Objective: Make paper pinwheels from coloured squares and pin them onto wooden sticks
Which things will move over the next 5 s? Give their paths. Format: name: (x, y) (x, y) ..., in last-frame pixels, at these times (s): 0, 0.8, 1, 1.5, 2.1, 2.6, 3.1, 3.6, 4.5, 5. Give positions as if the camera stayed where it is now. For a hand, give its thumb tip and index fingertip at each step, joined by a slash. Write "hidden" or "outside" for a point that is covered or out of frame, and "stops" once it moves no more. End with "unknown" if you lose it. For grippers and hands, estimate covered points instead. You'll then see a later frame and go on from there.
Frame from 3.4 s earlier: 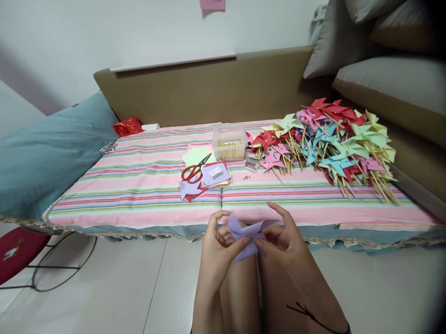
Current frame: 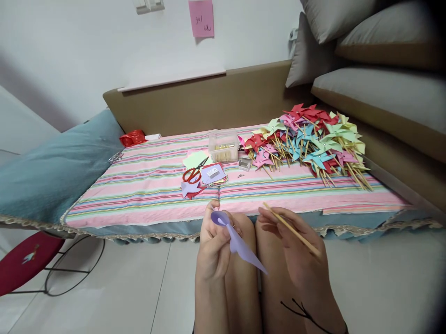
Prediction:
purple paper pinwheel: (236, 239) (248, 232) (251, 233) (251, 229) (247, 232) (242, 242) (233, 249) (219, 260) (220, 208) (232, 191)
wooden stick: (291, 229) (266, 234) (265, 234) (261, 230) (258, 232) (257, 239) (253, 244) (244, 253) (240, 230) (245, 217)
left hand: (230, 228)/(218, 207) (244, 224)/(227, 204) (245, 224)/(227, 204) (243, 222)/(227, 198) (238, 223)/(220, 197) (232, 224)/(214, 196) (218, 225)/(210, 201) (207, 221)/(203, 194) (220, 207)/(203, 204) (208, 203)/(210, 202)
right hand: (279, 222)/(274, 213) (264, 228)/(257, 225) (263, 231)/(255, 225) (263, 235)/(260, 238) (261, 239)/(260, 238) (260, 244)/(259, 243) (258, 248)/(255, 249) (252, 258)/(247, 257) (242, 232)/(240, 241) (248, 223)/(247, 231)

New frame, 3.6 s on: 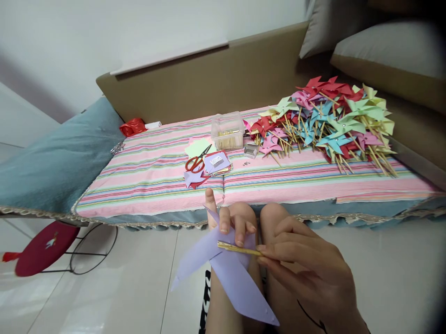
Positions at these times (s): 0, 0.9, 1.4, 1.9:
purple paper pinwheel: (224, 260) (224, 200) (237, 181) (232, 178)
wooden stick: (252, 252) (246, 223) (252, 208) (246, 204)
left hand: (209, 218)/(205, 185) (224, 199)/(206, 196) (211, 194)/(213, 192) (254, 198)/(241, 194)
right hand: (262, 257)/(257, 258) (248, 225)/(247, 233) (255, 215)/(254, 222) unknown

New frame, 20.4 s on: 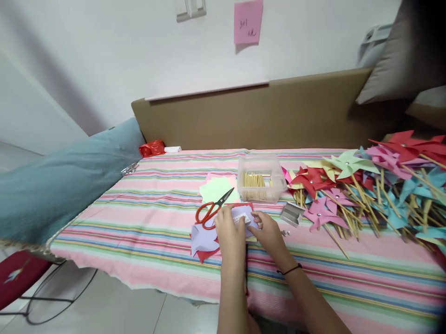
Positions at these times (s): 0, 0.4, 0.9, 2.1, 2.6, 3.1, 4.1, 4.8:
purple paper square: (243, 220) (243, 220) (251, 216) (293, 212) (295, 216) (299, 229) (299, 220) (293, 229)
small white box: (242, 219) (240, 218) hidden (245, 210) stops
left hand: (239, 215)/(235, 204) (241, 222)/(238, 215) unknown
right hand: (252, 225)/(249, 214) (250, 224)/(252, 215) (263, 216)/(266, 221) (312, 216)/(307, 217) (310, 214)/(310, 215) (315, 214)/(319, 204) (318, 213)/(323, 214) (313, 213)/(318, 214)

